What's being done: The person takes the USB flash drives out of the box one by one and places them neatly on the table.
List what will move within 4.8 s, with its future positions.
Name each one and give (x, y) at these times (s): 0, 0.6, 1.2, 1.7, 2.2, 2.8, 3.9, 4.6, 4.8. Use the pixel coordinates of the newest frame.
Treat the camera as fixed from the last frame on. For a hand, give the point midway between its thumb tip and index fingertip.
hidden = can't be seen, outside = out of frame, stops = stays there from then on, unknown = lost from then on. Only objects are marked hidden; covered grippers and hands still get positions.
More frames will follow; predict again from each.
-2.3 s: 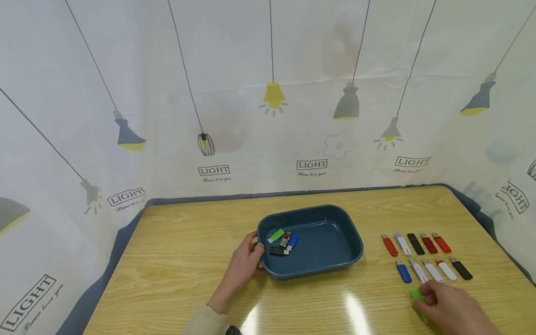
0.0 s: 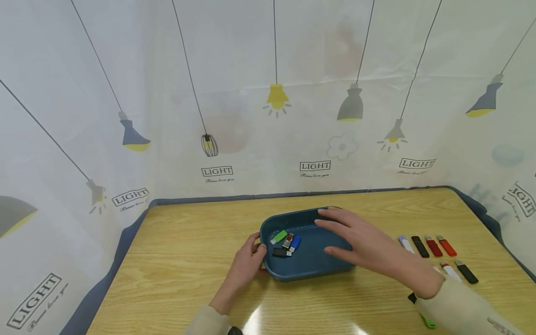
blue USB drive: (295, 244) (295, 244) (295, 245) hidden hidden hidden (323, 248) (362, 259) (376, 263)
right hand: (319, 234) (292, 238) (290, 247) (294, 248) (294, 248) (295, 251) (314, 250) (350, 259) (363, 262)

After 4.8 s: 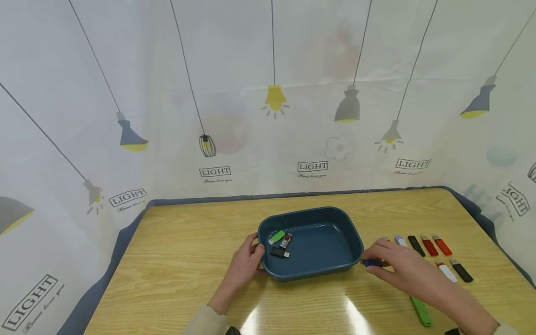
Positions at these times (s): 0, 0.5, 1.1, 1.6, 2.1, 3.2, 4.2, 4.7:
blue USB drive: (373, 262) (401, 275) (425, 284) (437, 301) stops
right hand: (360, 261) (387, 273) (411, 283) (424, 297) (425, 300) (416, 279) (309, 240) (290, 240)

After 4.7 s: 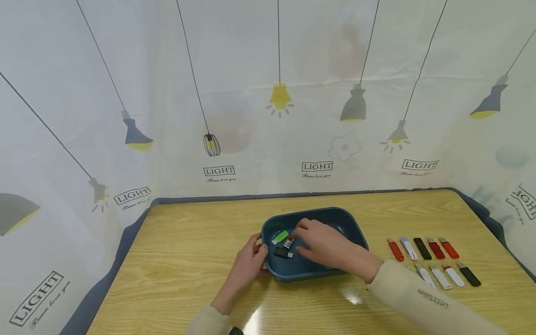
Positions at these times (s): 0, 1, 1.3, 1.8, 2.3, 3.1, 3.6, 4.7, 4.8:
dark red swivel USB drive: (290, 242) (292, 241) (294, 238) hidden hidden (300, 233) (314, 231) (388, 251) (399, 256)
right hand: (294, 241) (293, 240) (295, 234) (292, 240) (292, 238) (298, 233) (311, 232) (378, 254) (388, 256)

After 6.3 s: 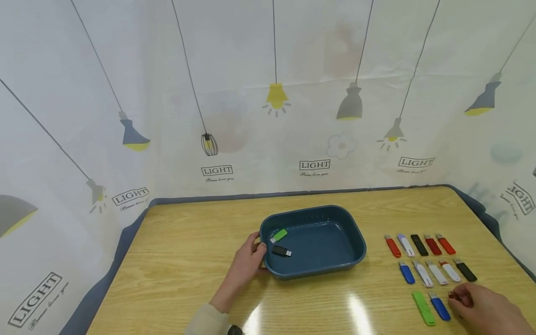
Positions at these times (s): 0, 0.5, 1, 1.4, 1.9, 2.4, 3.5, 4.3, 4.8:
green USB drive: (279, 235) (279, 235) (279, 235) (279, 235) (279, 235) (279, 235) (277, 237) (292, 244) (293, 245)

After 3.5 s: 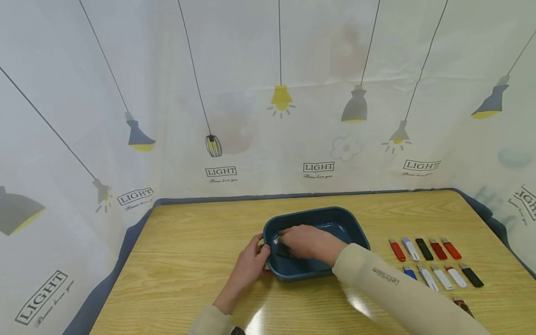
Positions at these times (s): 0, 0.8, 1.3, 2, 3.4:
green USB drive: (281, 239) (296, 246) (296, 247) (296, 247) (346, 241)
right hand: (285, 243) (295, 242) (293, 243) (295, 243) (338, 240)

